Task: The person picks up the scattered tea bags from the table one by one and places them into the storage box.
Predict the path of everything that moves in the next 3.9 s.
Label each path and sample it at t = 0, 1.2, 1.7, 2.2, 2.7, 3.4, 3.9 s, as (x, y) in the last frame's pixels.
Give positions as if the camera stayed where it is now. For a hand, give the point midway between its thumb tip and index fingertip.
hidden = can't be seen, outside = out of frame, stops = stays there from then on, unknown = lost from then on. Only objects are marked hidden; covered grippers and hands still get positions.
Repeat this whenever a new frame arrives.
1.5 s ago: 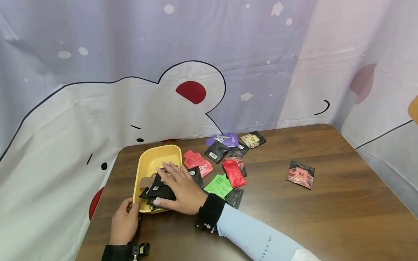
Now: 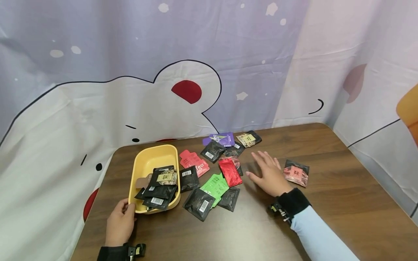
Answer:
pink and black tea bag: (297, 173) (290, 170) (290, 167) (292, 160) (275, 155) (230, 154) (182, 168)
right hand: (252, 164) (292, 174) (294, 172) (296, 161) (278, 157) (230, 156) (181, 170)

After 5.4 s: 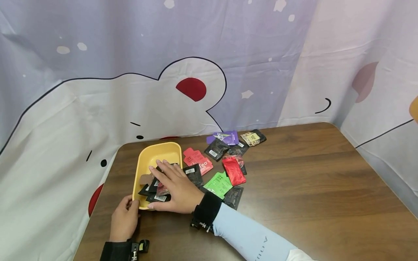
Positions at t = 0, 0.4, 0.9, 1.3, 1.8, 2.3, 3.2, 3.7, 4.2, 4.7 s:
shiny red tea bag: (234, 171) (234, 171) (234, 171) (234, 171) (234, 171) (229, 169) (230, 167) (216, 163) (185, 170) (151, 178)
right hand: (150, 188) (156, 184) (180, 173) (202, 167) (219, 168) (227, 170) (230, 168) (216, 162) (185, 170) (149, 180)

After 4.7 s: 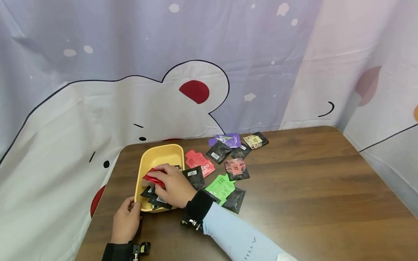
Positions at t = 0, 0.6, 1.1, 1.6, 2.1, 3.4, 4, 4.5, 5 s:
yellow and black tea bag: (255, 141) (255, 141) (255, 141) (255, 141) (255, 141) (250, 142) (253, 141) (255, 134) (228, 136)
right hand: (151, 181) (142, 186) (146, 185) (176, 163) (222, 142) (252, 144) (259, 143) (262, 134) (237, 133)

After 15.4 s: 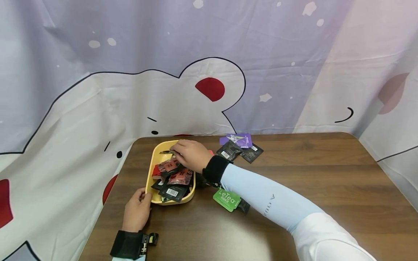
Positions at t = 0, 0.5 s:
black tea bag with barcode: (167, 152) (173, 162)

